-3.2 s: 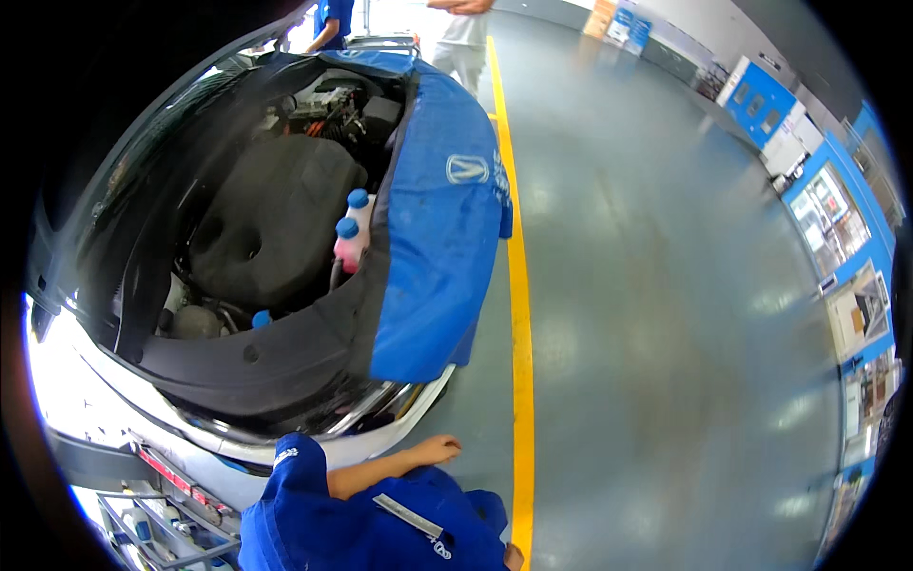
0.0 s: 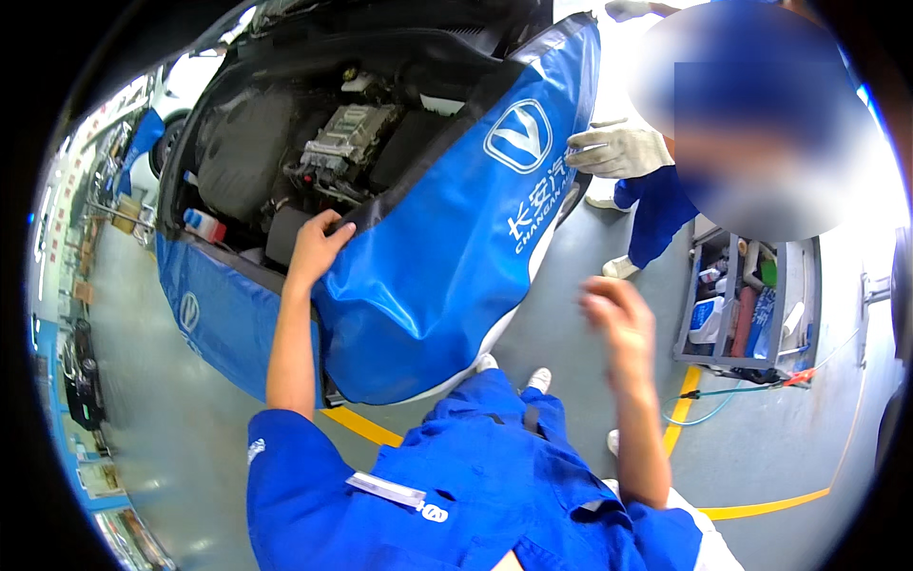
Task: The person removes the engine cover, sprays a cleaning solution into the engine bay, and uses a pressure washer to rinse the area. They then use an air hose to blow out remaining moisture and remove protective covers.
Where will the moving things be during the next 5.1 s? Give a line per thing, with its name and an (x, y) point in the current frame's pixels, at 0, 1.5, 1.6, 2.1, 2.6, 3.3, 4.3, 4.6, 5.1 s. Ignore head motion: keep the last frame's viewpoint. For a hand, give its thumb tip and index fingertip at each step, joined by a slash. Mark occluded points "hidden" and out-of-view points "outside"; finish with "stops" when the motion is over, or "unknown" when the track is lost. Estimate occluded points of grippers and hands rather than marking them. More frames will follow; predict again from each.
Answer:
blue fender cover: (456, 236) (581, 135) (576, 119) hidden hidden (571, 99) stops
light blue air hose: (702, 415) (702, 415) (702, 415) (702, 415) (702, 415) (702, 415) (702, 415) (702, 415) (676, 421)
left hand: (350, 225)/(343, 226) (424, 335)/(420, 344) (411, 353)/(408, 363) (357, 445)/(357, 453) (378, 460)/(381, 457) (392, 462)/(387, 457) (561, 359)/(553, 369) (646, 334)/(634, 337) (675, 282)/(672, 285)
right hand: (594, 304)/(590, 284) (547, 191)/(562, 166) (533, 195)/(544, 163) (480, 227)/(489, 196) (360, 434)/(369, 427) (458, 516)/(461, 511) (610, 484)/(597, 479) (667, 450)/(656, 450) (781, 386)/(783, 390)

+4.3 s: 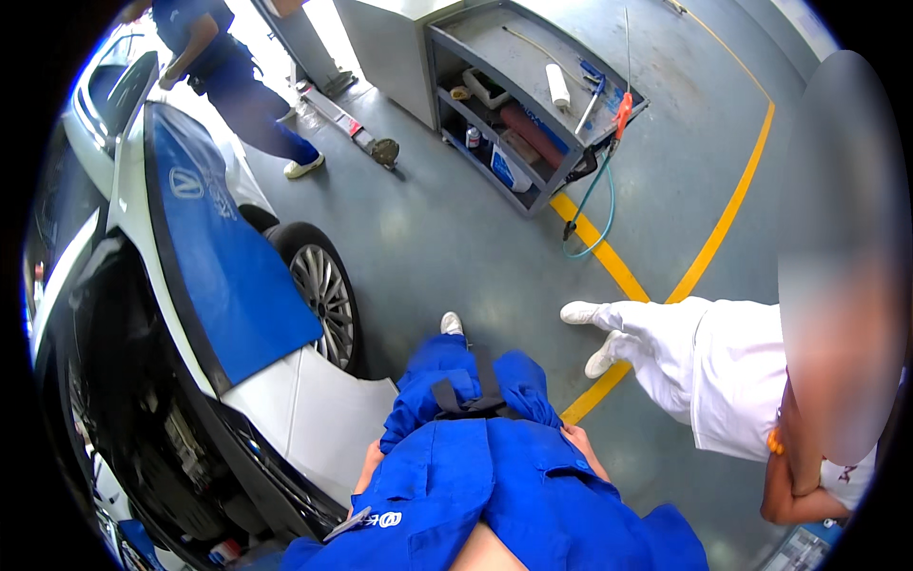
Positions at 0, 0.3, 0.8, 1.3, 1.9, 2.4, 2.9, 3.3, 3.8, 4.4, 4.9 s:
orange air blow gun: (623, 114) (623, 114) (628, 121) (641, 13) (562, 2) outside (508, 57) (461, 20) stops
light blue air hose: (609, 214) (609, 214) (589, 245) (533, 241) (521, 245) (523, 215) (492, 213) (472, 220) (563, 18) (586, 35) (722, 191)
left hand: (406, 408)/(417, 410) (430, 311)/(432, 316) (399, 245)/(401, 251) (626, 121)/(629, 106) (572, 102)/(570, 105) (573, 68)/(575, 68) (482, 63)/(474, 66) (448, 75)/(441, 78) (477, 96)/(473, 99) (479, 113)/(475, 119) (452, 121)/(449, 128)
right hand: (554, 423)/(543, 427) (559, 355)/(553, 364) (616, 133)/(623, 132) (636, 48)/(653, 31) (559, 32)/(542, 15) (570, 5)/outside (499, 58)/(509, 55) outside outside outside (815, 145)/(808, 149)

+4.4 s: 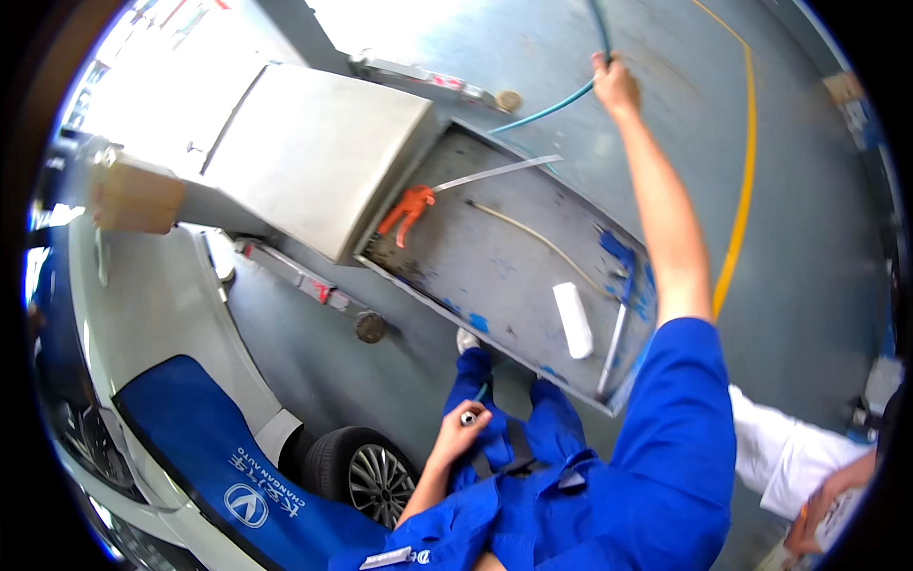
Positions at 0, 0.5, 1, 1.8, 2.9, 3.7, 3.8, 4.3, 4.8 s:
light blue air hose: (571, 100) (782, 364) (738, 560) outside outside outside outside outside outside
left hand: (490, 414)/(485, 414) (467, 447)/(466, 448) outside outside outside outside outside outside outside
right hand: (596, 56)/(604, 63) (855, 323)/(846, 323) (806, 544)/(803, 534) (638, 518)/(636, 517) (614, 567)/(617, 563) outside outside outside/(635, 570) outside

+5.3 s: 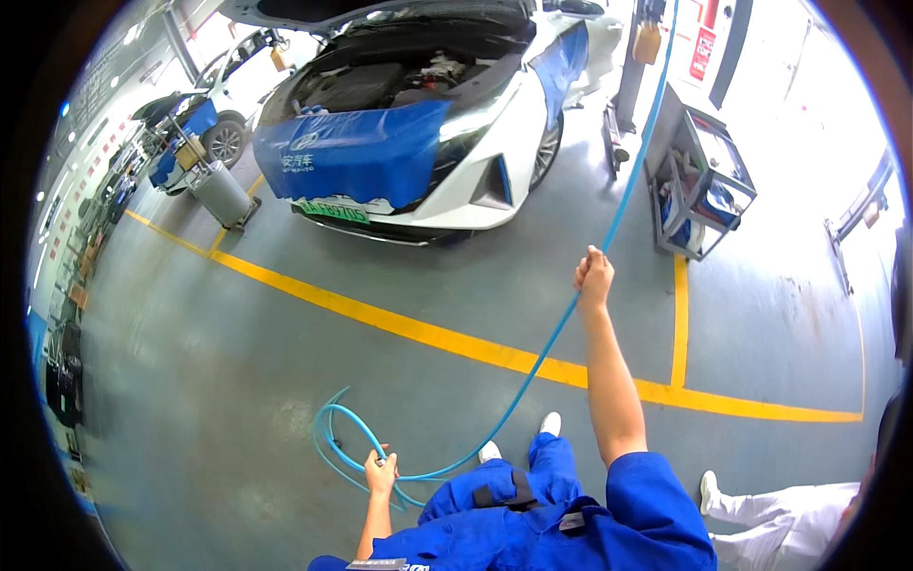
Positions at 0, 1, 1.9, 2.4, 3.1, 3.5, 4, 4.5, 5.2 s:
light blue air hose: (521, 393) (563, 283) (624, 174) (694, 149) (743, 157) (761, 152) (753, 188) (705, 164) (544, 167)
blue spray gun with long metal nozzle: (731, 173) (731, 173) (731, 173) (736, 177) (787, 160) (789, 160) (789, 155) (744, 163) (511, 249)
left hand: (394, 455)/(389, 447) (533, 337)/(530, 339) (663, 219)/(656, 218) (739, 200)/(737, 203) (775, 216)/(773, 216) (787, 200)/(786, 203) (785, 202)/(784, 204) (727, 198)/(719, 200) (465, 399)/(460, 383)
right hand: (597, 237)/(594, 257) (676, 426)/(671, 428) (737, 193)/(735, 187) (736, 183)/(732, 180) (791, 163)/(787, 165) (793, 162)/(791, 168) (792, 167)/(790, 169) (757, 183)/(744, 177) (533, 243)/(529, 245)

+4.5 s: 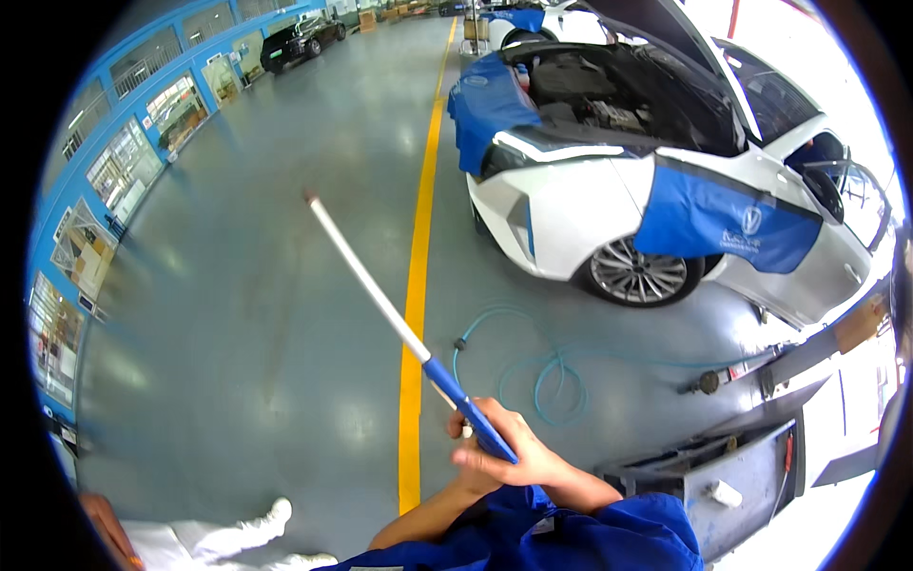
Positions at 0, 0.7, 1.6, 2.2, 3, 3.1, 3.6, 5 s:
wide blue grille cover: (485, 107) (485, 107) (485, 107) (485, 69) (526, 42) (529, 44) (565, 36) (587, 63)
light blue air hose: (514, 357) (430, 182) (419, 112) (443, 48) hidden hidden hidden (444, 80)
blue spray gun with long metal nozzle: (439, 374) (342, 188) (388, 97) (437, 41) (523, 33) (526, 34) (541, 37) (443, 66)
left hand: (525, 460)/(519, 444) (301, 242)/(318, 243) (389, 97)/(388, 99) (442, 44)/(440, 47) (529, 35)/(528, 37) (532, 36)/(531, 37) (564, 29)/(567, 32) (516, 73)/(515, 77)
right hand: (462, 464)/(465, 422) (357, 203)/(364, 207) (412, 94)/(420, 93) (482, 57)/(485, 58) (509, 40)/(518, 40) (510, 42)/(520, 44) (533, 40)/(538, 41) (439, 63)/(436, 64)

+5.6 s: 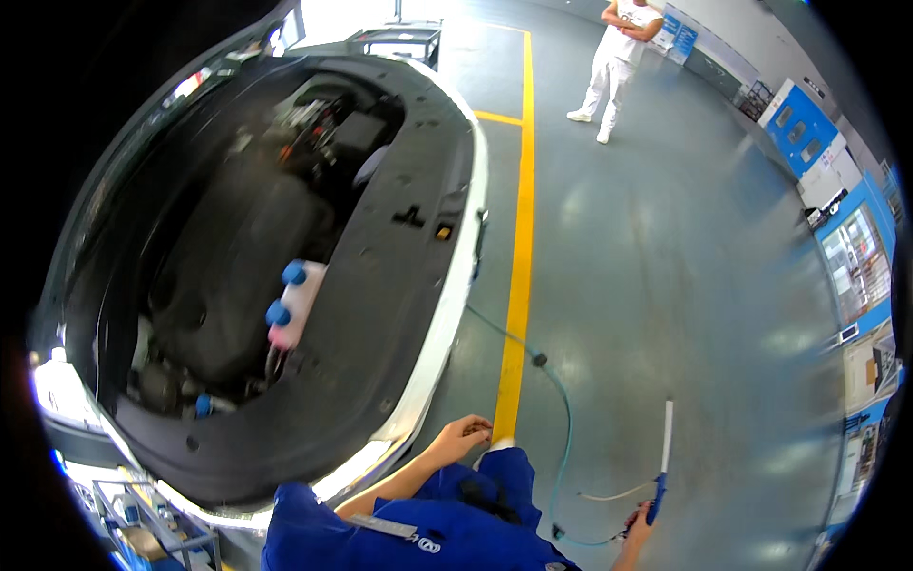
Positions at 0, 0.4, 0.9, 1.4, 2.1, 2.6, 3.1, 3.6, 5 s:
light blue air hose: (565, 407) (531, 261) (490, 113) (466, 67) (450, 32) (436, 30) (431, 51) (427, 71) (431, 100)
blue spray gun with long metal nozzle: (662, 481) (601, 321) (572, 166) (537, 90) (498, 39) (468, 38) (441, 47) (446, 49) (450, 56)
white jug with blue label: hidden hidden hidden hidden hidden hidden (389, 66) (382, 85) (448, 20)
left hand: (485, 433)/(490, 427) (517, 271)/(517, 273) (522, 150)/(509, 158) (497, 87)/(486, 91) (468, 43)/(461, 47) (443, 48)/(438, 54) (421, 62)/(418, 69) (385, 91)/(384, 93) (454, 29)/(450, 34)
right hand: (647, 502)/(639, 506) (610, 339)/(613, 346) (587, 170)/(592, 174) (550, 91)/(552, 93) (505, 37)/(507, 39) (474, 35)/(475, 36) (445, 42)/(445, 43) (448, 42)/(450, 43) (459, 53)/(462, 54)

